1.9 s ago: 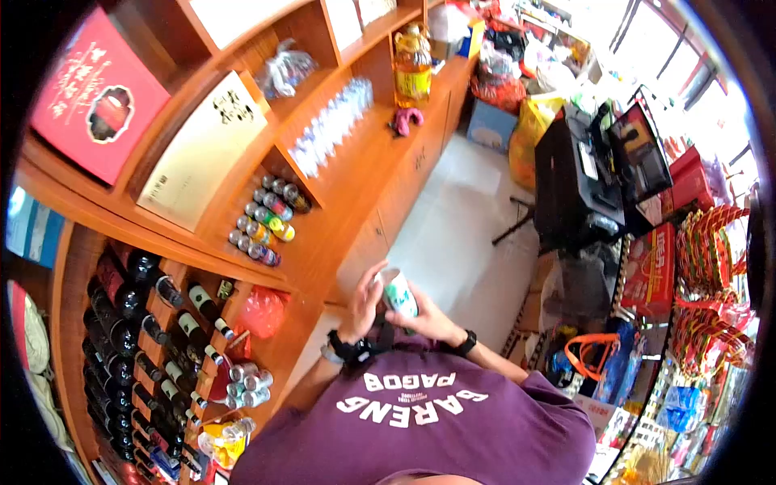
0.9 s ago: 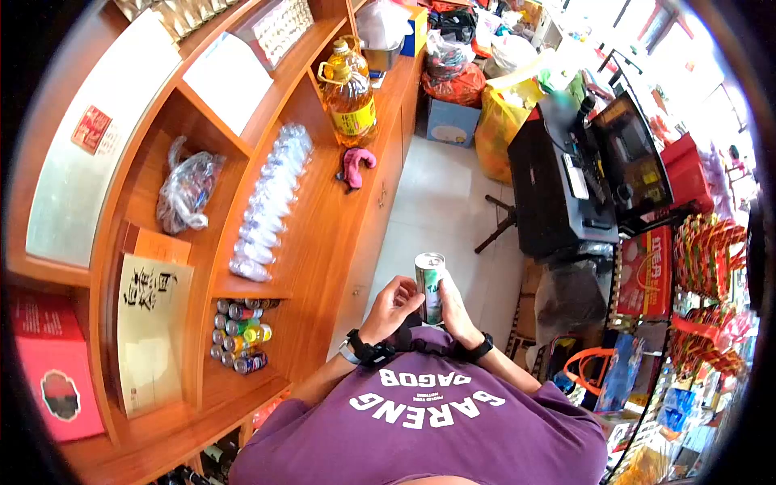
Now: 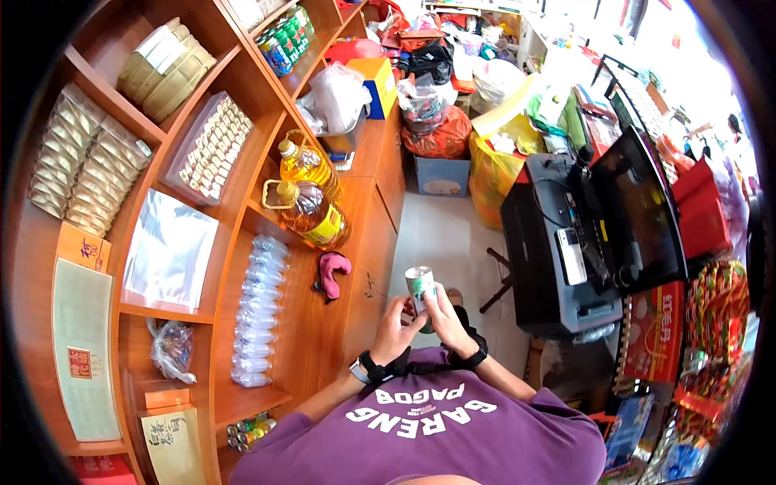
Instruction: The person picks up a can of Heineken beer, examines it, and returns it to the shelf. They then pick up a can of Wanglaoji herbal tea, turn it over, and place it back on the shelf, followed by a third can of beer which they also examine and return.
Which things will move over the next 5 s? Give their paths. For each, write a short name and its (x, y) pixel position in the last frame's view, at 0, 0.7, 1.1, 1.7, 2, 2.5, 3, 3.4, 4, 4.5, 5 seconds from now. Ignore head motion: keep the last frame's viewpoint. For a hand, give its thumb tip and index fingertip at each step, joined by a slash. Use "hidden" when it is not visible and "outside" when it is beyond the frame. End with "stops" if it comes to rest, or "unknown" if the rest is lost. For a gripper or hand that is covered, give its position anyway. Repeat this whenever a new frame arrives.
slim white and green drink can: (421, 295) (464, 209) (460, 187) (405, 119) (375, 114) (349, 81) (339, 64) (336, 52) (276, 58) (259, 75) (250, 80)
left hand: (427, 314)/(415, 297) (472, 223)/(458, 209) (466, 195)/(455, 186) (409, 126)/(400, 118) (382, 119)/(367, 114) (364, 77)/(344, 83) (354, 66)/(327, 62) (340, 44)/(321, 40) (262, 61)/(249, 63) (243, 79)/(230, 80) (234, 81)/(225, 82)
right hand: (426, 292)/(420, 284) (468, 205)/(464, 195) (461, 178)/(459, 172) (403, 110)/(403, 106) (373, 102)/(371, 99) (355, 72)/(341, 67) (348, 58)/(331, 58) (345, 59)/(326, 57) (348, 54)/(327, 48) (406, 76)/(399, 86) (414, 85)/(409, 96)

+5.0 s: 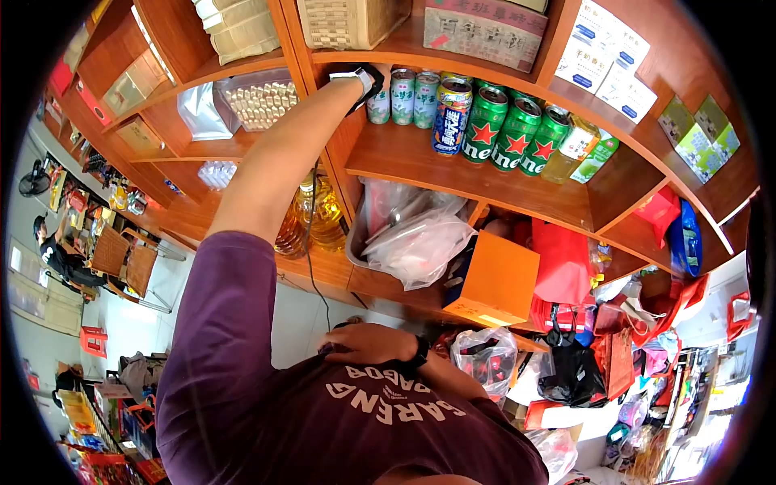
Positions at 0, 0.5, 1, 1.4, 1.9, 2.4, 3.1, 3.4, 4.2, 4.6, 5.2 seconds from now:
left hand: (389, 77)/(390, 65) (394, 71)/(392, 66) (393, 215)/(395, 197) (324, 291)/(321, 284) (274, 292)/(273, 289) (226, 292)/(223, 286) (186, 310)/(186, 302) (171, 292)/(170, 287) (155, 290)/(155, 287) (141, 293)/(141, 291) (124, 306)/(124, 302)
right hand: (329, 356)/(325, 345) (339, 345)/(335, 336) (538, 395)/(518, 360) (287, 342)/(281, 314) (109, 285)/(120, 280) (121, 284)/(117, 260) (161, 314)/(165, 311) (146, 299)/(150, 297) (135, 286)/(141, 288) (124, 290)/(130, 292) (113, 303)/(118, 304)

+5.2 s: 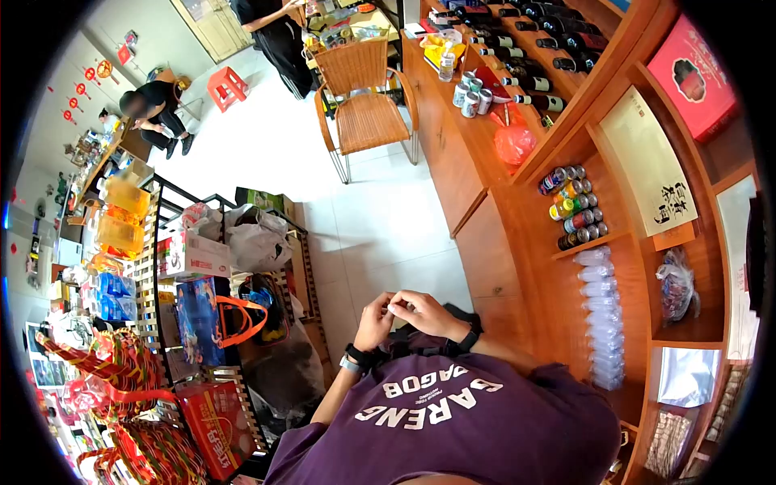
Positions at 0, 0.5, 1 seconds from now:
left hand: (394, 303)/(399, 296) (394, 266)/(398, 258) (411, 186)/(412, 181)
right hand: (392, 305)/(393, 305) (378, 255)/(377, 258) (409, 147)/(408, 152)

